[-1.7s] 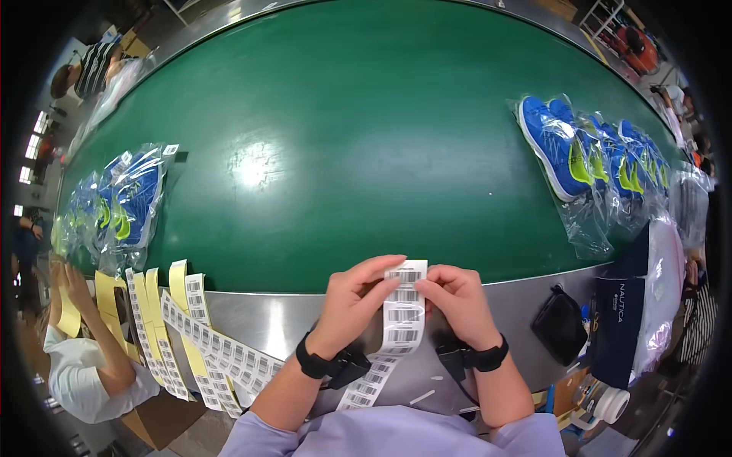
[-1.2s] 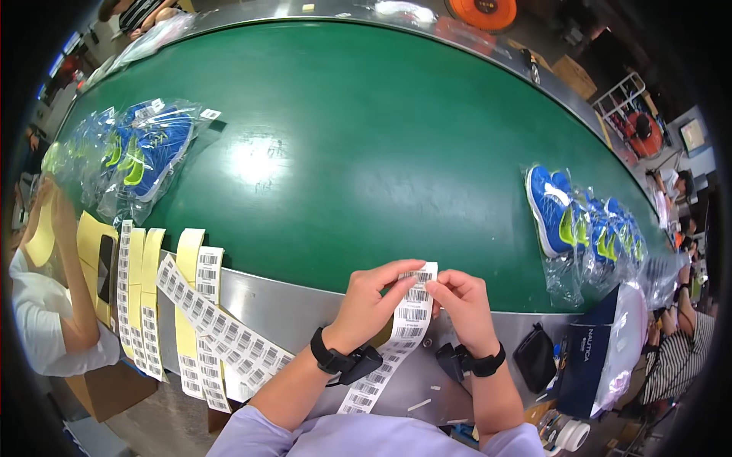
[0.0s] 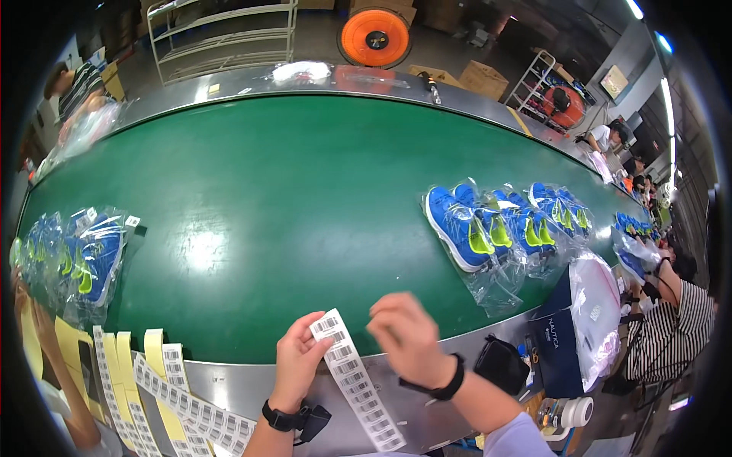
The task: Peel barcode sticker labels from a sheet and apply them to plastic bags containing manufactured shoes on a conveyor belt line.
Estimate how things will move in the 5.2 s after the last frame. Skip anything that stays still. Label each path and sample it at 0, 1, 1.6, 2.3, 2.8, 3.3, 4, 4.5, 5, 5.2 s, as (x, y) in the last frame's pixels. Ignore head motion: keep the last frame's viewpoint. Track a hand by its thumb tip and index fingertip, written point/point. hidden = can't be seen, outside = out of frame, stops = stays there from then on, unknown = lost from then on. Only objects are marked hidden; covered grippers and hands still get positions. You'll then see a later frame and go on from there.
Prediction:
barcode label strip with yellow backing: (357, 383) (363, 385) (372, 385) (376, 390) (375, 388) (377, 387) (380, 386) (388, 381) (383, 392) (381, 394)
bagged pair of blue shoes: (463, 228) (463, 228) (388, 229) (324, 237) (255, 236) stops
bagged pair of blue shoes: (518, 225) (518, 225) (518, 225) (518, 225) (518, 225) (518, 225) (495, 232) (388, 242) (337, 238) (337, 238)
white barcode sticker: (326, 323) (306, 309) (450, 194) (414, 183) (391, 177) (370, 190) (307, 179) stops
left hand: (332, 338)/(327, 315) (337, 343)/(329, 323) (356, 353)/(349, 335) stops
right hand: (378, 323)/(381, 320) (407, 294)/(410, 289) (405, 254)/(444, 222) (391, 221)/(413, 201) (401, 188)/(402, 190) (376, 201)/(380, 202) (520, 231)/(523, 220) (414, 265)/(420, 237) (386, 340)/(387, 334) (387, 340)/(386, 335)

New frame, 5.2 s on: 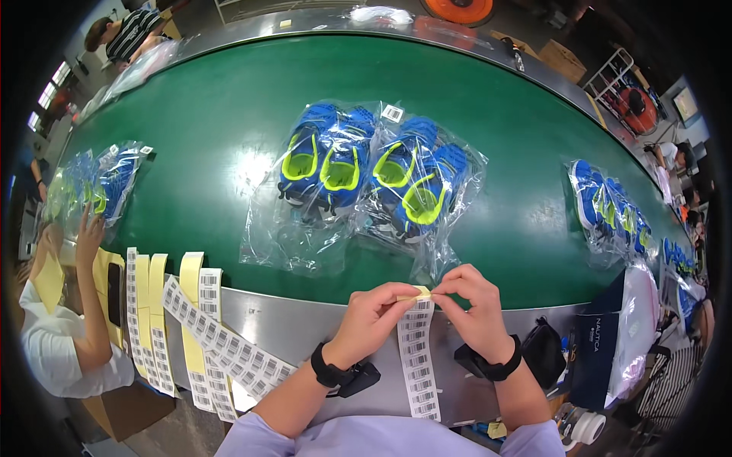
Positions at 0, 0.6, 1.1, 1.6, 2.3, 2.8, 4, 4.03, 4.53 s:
barcode label strip with yellow backing: (417, 356) (428, 355) (446, 323) (437, 348) (473, 323) (475, 316) (422, 354) (418, 354) (412, 363)
bagged pair of blue shoes: (595, 202) (595, 202) (595, 202) (595, 202) (595, 202) (595, 202) (581, 179) (579, 179) (479, 191)
white barcode sticker: hidden (424, 297) (443, 251) (461, 250) (479, 137) (475, 141) (451, 139) (451, 139) hidden
left hand: (410, 303)/(415, 292) (421, 318)/(421, 286) (414, 306)/(411, 276) (418, 306)/(418, 296) (432, 318)/(432, 307) (434, 313)/(433, 304) (370, 355)/(368, 350) (367, 356)/(365, 351) (361, 364)/(357, 358)
right hand: (439, 298)/(440, 293) (439, 304)/(443, 301) (453, 262)/(459, 257) (477, 264)/(483, 265) (469, 147)/(469, 150) (460, 149)/(460, 154) (573, 197)/(583, 193) (571, 196)/(580, 193) (430, 211)/(433, 193)

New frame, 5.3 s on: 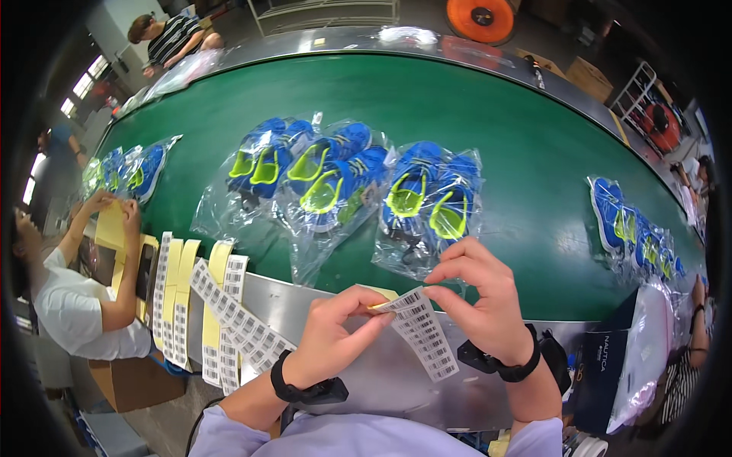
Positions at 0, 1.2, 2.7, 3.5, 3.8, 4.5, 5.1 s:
barcode label strip with yellow backing: (421, 331) (456, 341) (480, 346) (495, 350) (489, 342) (486, 350) (489, 349)
bagged pair of blue shoes: (613, 217) (613, 217) (613, 217) (603, 225) (517, 210) stops
white barcode sticker: (406, 299) (496, 128) (500, 163) stops
left hand: (386, 319)/(386, 306) (425, 333)/(429, 309) (438, 332)/(445, 313) (454, 329)/(462, 313) (446, 313)/(452, 302) (485, 321)/(488, 309) (494, 321)/(497, 307)
right hand: (433, 293)/(438, 282) (483, 176)/(504, 152) (491, 173)/(496, 168) (584, 224)/(590, 205) (501, 303)/(499, 289) (512, 318)/(517, 311) (513, 316)/(520, 313)

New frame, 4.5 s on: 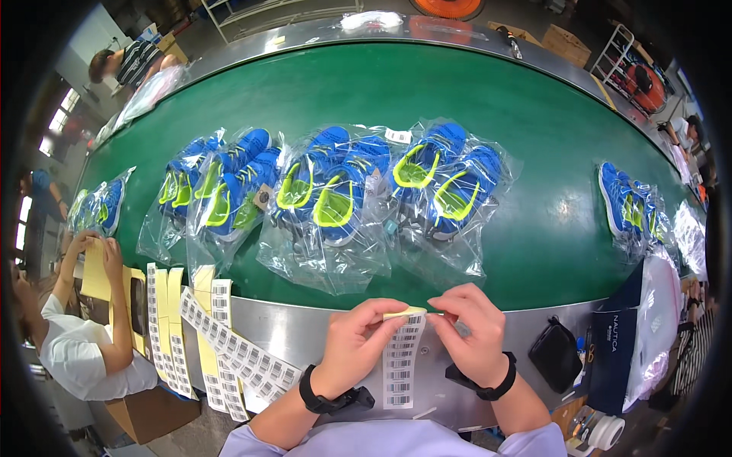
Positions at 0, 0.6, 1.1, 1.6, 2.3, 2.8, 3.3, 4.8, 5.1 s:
barcode label strip with yellow backing: (400, 356) (406, 354) (413, 358) (427, 354) (445, 352) (452, 343) (460, 337) (477, 330) (484, 330)
bagged pair of blue shoes: (445, 183) (445, 183) (445, 183) (445, 183) (445, 183) (445, 183) (425, 160) (446, 153) (446, 153)
white barcode sticker: (408, 319) (414, 314) (427, 317) (443, 312) (467, 310) (580, 190) (530, 108) (506, 113) (517, 114)
left hand: (399, 321)/(402, 306) (413, 320)/(414, 303) (422, 323)/(423, 307) (427, 321)/(426, 303) (443, 321)/(440, 301) (441, 324)/(431, 293) (452, 333)/(442, 304) (470, 340)/(464, 313) (477, 339)/(470, 310)
right hand: (433, 315)/(437, 307) (437, 312)/(442, 309) (440, 317)/(447, 312) (457, 314)/(459, 304) (471, 310)/(478, 304) (526, 233)/(542, 213) (474, 125)/(496, 118) (486, 127)/(488, 127) (501, 134)/(505, 120)

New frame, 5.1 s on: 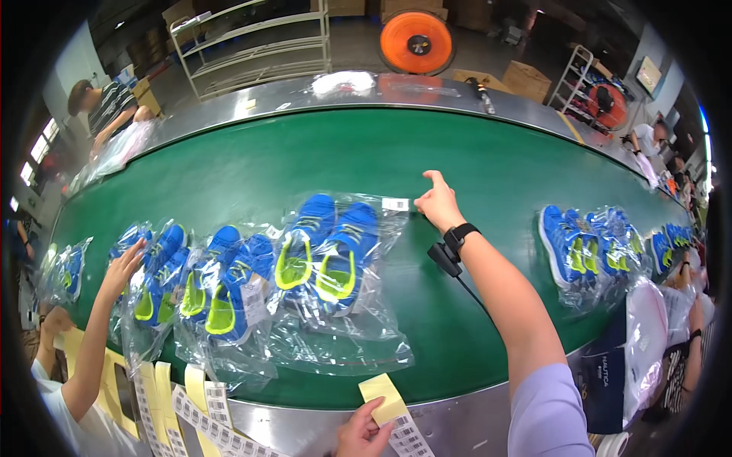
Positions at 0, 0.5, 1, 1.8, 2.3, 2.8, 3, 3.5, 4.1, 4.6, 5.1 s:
barcode label strip with yellow backing: (396, 419) (424, 433) outside outside outside outside outside outside outside (456, 455) (470, 435)
bagged pair of blue shoes: (570, 249) (583, 245) (452, 289) (452, 289) (452, 289) (452, 289) (446, 286) (471, 304) stops
bagged pair of blue shoes: (615, 242) (615, 242) (615, 242) (615, 242) (615, 242) (615, 242) (615, 242) (615, 242) (615, 242) (608, 234) (571, 270)
white barcode sticker: hidden hidden hidden hidden outside (608, 212) (591, 202) (600, 226) (572, 239) (549, 236) (549, 236)
left hand: (389, 427)/(379, 400) (417, 436)/(413, 411) (440, 445)/(440, 425) outside/(430, 442) (427, 452)/(410, 416) (410, 444)/(396, 418) (413, 447)/(399, 421) (422, 444)/(411, 420) (435, 444)/(425, 419) (447, 439)/(433, 411) (472, 431)/(471, 413)
right hand: (417, 201)/(422, 184) (571, 259)/(574, 255) (472, 439)/(468, 433) outside/(473, 454) outside (503, 229)/(515, 213) (489, 240)/(508, 208) (522, 220)/(519, 218) (496, 232)/(499, 232) (590, 230)/(594, 220) (558, 295)/(556, 266)

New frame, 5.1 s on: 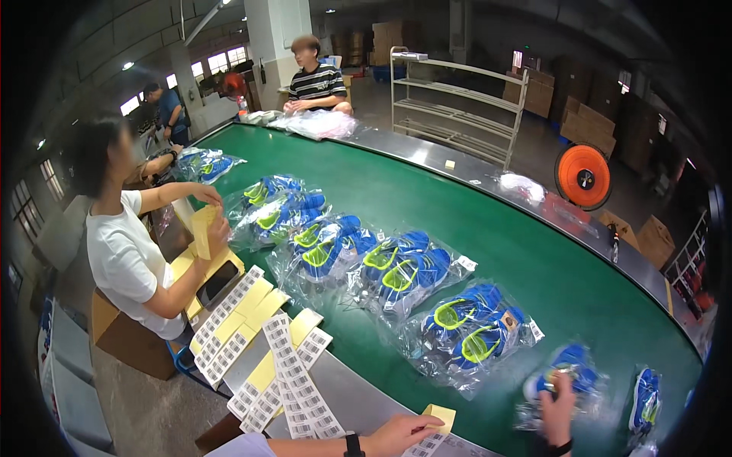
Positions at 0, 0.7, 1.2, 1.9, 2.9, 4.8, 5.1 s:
barcode label strip with yellow backing: (431, 434) (436, 434) (444, 446) outside outside outside outside
bagged pair of blue shoes: (565, 386) (503, 366) (503, 366) (503, 366) (495, 343) (491, 339) (491, 339)
bagged pair of blue shoes: (646, 402) (646, 402) (646, 402) (646, 402) (646, 402) (579, 394) (542, 388)
white barcode sticker: hidden hidden hidden (486, 455) (574, 337) (549, 329) (549, 329)
left hand: (435, 432)/(443, 420) (430, 451)/(435, 444) (433, 456)/(439, 449) (429, 447)/(438, 421) (426, 450)/(434, 428) (447, 455)/(453, 446) outside/(471, 456)
right hand: (545, 395)/(555, 374) (447, 456)/(450, 447) outside outside (550, 353)/(566, 344) (560, 408)/(565, 393) outside

